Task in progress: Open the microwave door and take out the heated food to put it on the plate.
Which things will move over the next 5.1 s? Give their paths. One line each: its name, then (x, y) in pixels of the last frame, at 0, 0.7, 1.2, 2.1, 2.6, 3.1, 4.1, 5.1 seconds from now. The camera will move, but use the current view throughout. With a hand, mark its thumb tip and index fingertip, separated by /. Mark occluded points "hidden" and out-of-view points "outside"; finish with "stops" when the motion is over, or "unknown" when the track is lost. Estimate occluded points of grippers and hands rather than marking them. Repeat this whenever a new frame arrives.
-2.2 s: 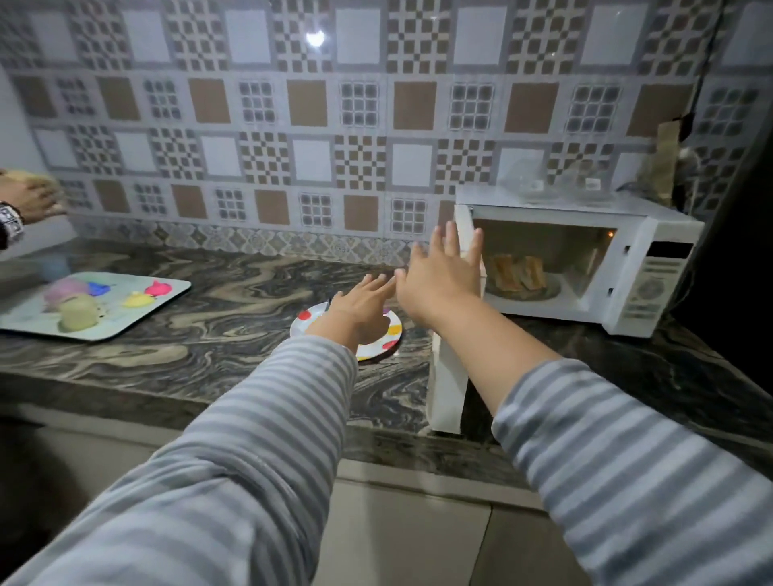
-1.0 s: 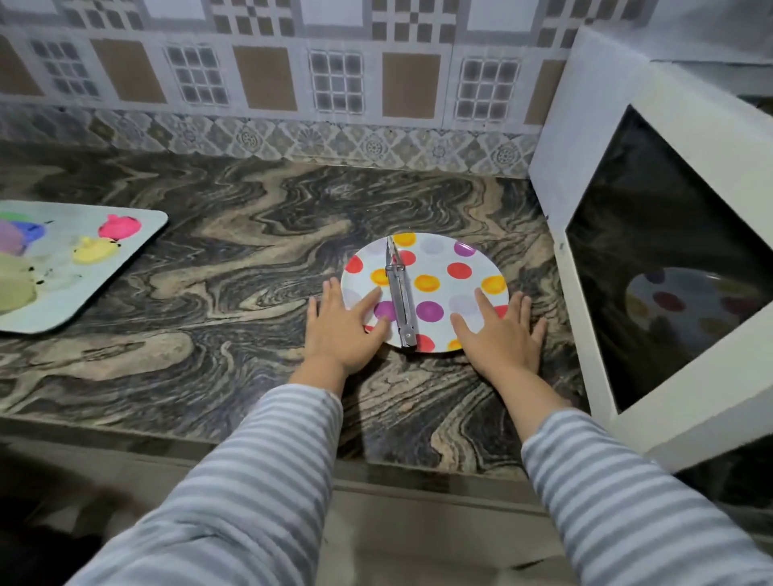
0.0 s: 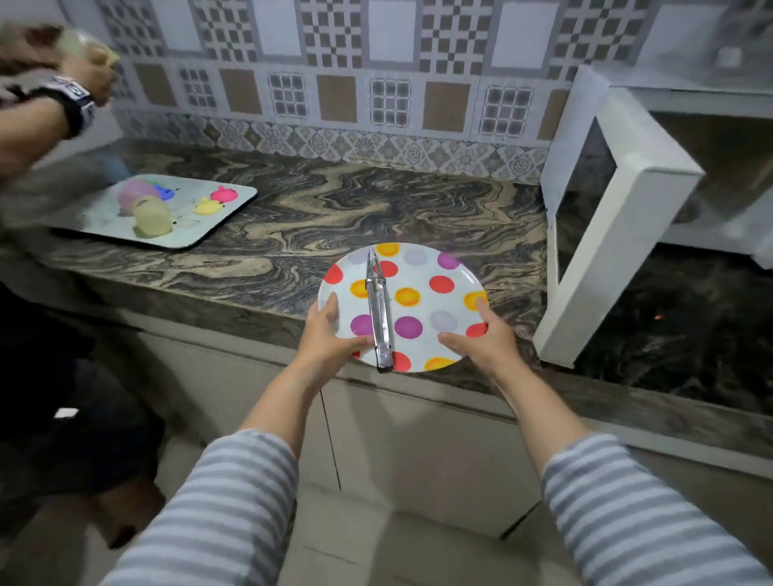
polka-dot plate: (403, 306) (501, 531) (760, 552) outside (724, 303) (716, 294) stops
metal tongs: (379, 311) (379, 311) (379, 311) (379, 311) (379, 311) (379, 311) (639, 286) (645, 263)
left hand: (374, 343)/(340, 295) outside/(432, 524) outside/(616, 479) outside/(699, 305) (703, 324)/(641, 282) (690, 312)/(642, 281) (689, 308)/(642, 280) (739, 255)/(687, 269)
right hand: (439, 339)/(472, 301) outside/(591, 500) outside outside (764, 328)/outside (757, 311)/(757, 291) (709, 298)/(709, 294) (738, 289)/(733, 280)

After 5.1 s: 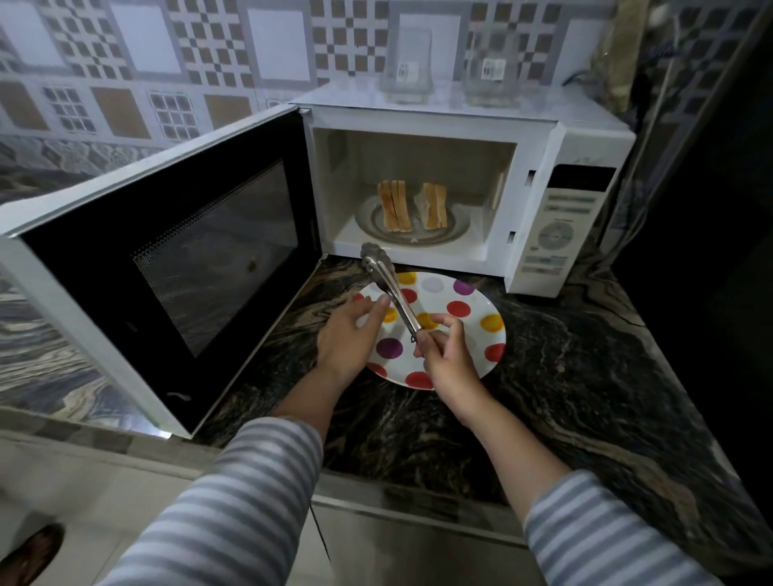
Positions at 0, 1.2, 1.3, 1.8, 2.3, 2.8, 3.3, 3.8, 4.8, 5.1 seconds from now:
metal tongs: (394, 291) (420, 244) (420, 237) (407, 222) (409, 216) (428, 324) (415, 348) (427, 252) (441, 218) (447, 219)
wider toasted sandwich: (394, 205) (394, 205) (394, 205) (393, 202) (400, 200) (415, 298) (398, 325) stops
left hand: (390, 294)/(387, 304) (363, 343)/(347, 306) (364, 343)/(351, 307) (369, 346)/(352, 304) stops
right hand: (418, 328)/(426, 316) (417, 262)/(443, 273) (418, 250)/(442, 260) (396, 227)/(407, 232) (406, 223)/(423, 228) (427, 337)/(450, 338) (412, 369)/(444, 355) (422, 274)/(455, 275) (447, 222)/(462, 224) (448, 225)/(468, 231)

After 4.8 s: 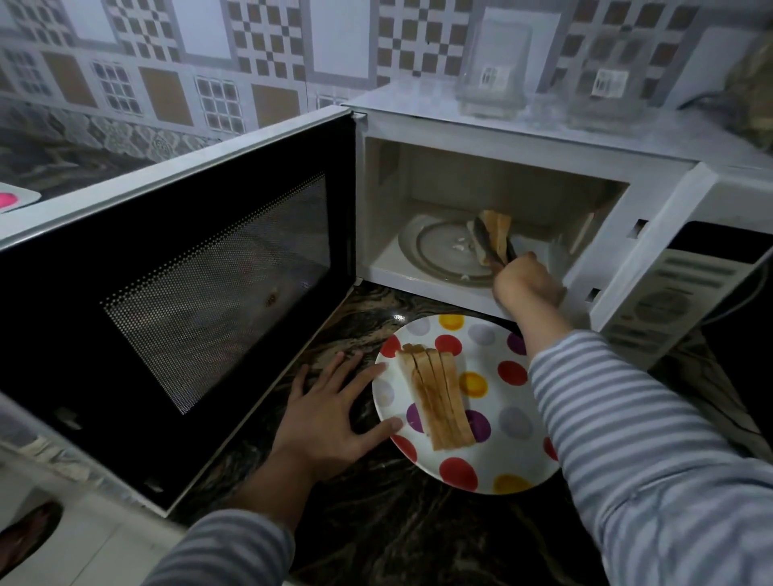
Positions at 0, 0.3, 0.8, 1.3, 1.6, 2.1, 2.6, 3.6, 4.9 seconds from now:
metal tongs: (498, 251) (509, 258) (525, 403) (524, 415) (554, 372) (453, 393) (408, 393) (408, 419) (401, 410)
narrower toasted sandwich: (494, 236) (505, 236) (511, 373) (509, 389) (513, 426) stops
left hand: (399, 419)/(383, 355) (399, 421)/(383, 358) (399, 425)/(384, 361) (399, 427)/(384, 361) (398, 426)/(383, 360) (406, 419)/(359, 328) (402, 420)/(403, 361) (396, 422)/(369, 378) (399, 370)/(390, 342)
right hand: (509, 263)/(526, 265) (514, 271)/(537, 280) (536, 436)/(557, 433) (527, 451)/(564, 444) (564, 412)/(593, 402) (479, 405)/(487, 393) (419, 407)/(440, 389) (411, 451)/(451, 424) (540, 411)/(555, 380)

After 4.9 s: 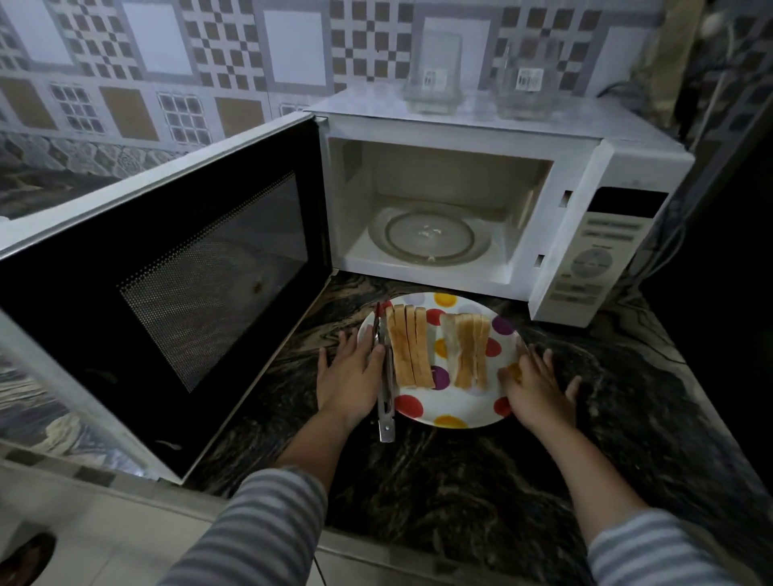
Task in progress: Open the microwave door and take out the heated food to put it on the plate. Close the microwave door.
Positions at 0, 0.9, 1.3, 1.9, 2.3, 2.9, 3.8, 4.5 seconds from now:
polka-dot plate: (443, 359) (429, 496) outside outside outside (95, 316) (169, 312) (188, 295)
metal tongs: (384, 377) (311, 580) outside outside outside outside (51, 312) (16, 245)
microwave door: (193, 288) (193, 288) (193, 288) (193, 288) (193, 288) (193, 288) (193, 288) (65, 261)
left hand: (379, 341)/(368, 320) (330, 478)/(313, 423) outside outside outside (5, 298)/(26, 279) (92, 292)/(101, 273) (130, 177)/(162, 144)
right hand: (503, 363)/(515, 338) (506, 522)/(530, 442) outside outside outside (127, 319)/(150, 274) (194, 315)/(224, 291) (39, 154)/(44, 60)

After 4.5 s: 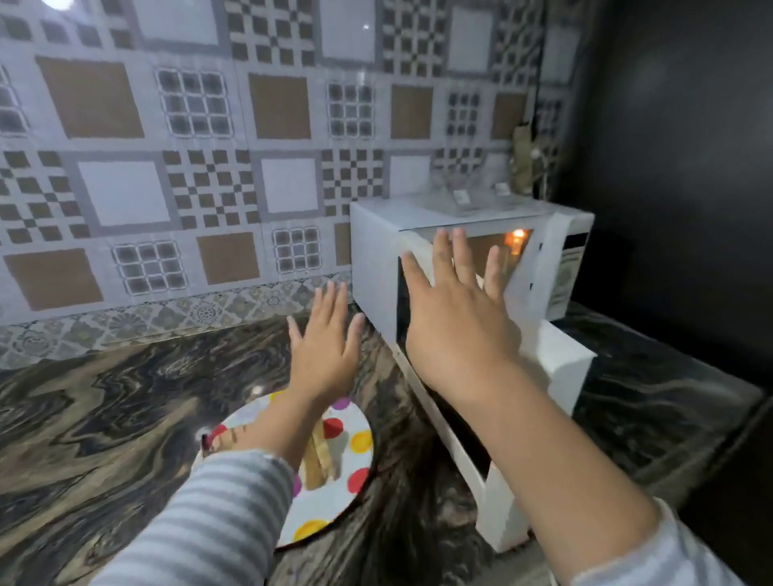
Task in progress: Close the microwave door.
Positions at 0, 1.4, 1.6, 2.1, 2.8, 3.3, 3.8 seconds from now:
microwave door: (465, 369) (516, 281) (514, 276) (522, 273) (533, 269) (522, 270) (528, 271)
left hand: (359, 310)/(342, 279) (526, 241)/(493, 223) (531, 241)/(506, 217) (567, 288)/(570, 266) (546, 284)/(571, 264) (543, 282)/(562, 264) (556, 280)/(563, 261)
right hand: (419, 297)/(407, 231) (547, 233)/(545, 202) (539, 231)/(535, 202) (561, 213)/(538, 207) (565, 223)/(552, 192) (558, 220)/(548, 195) (560, 219)/(554, 192)

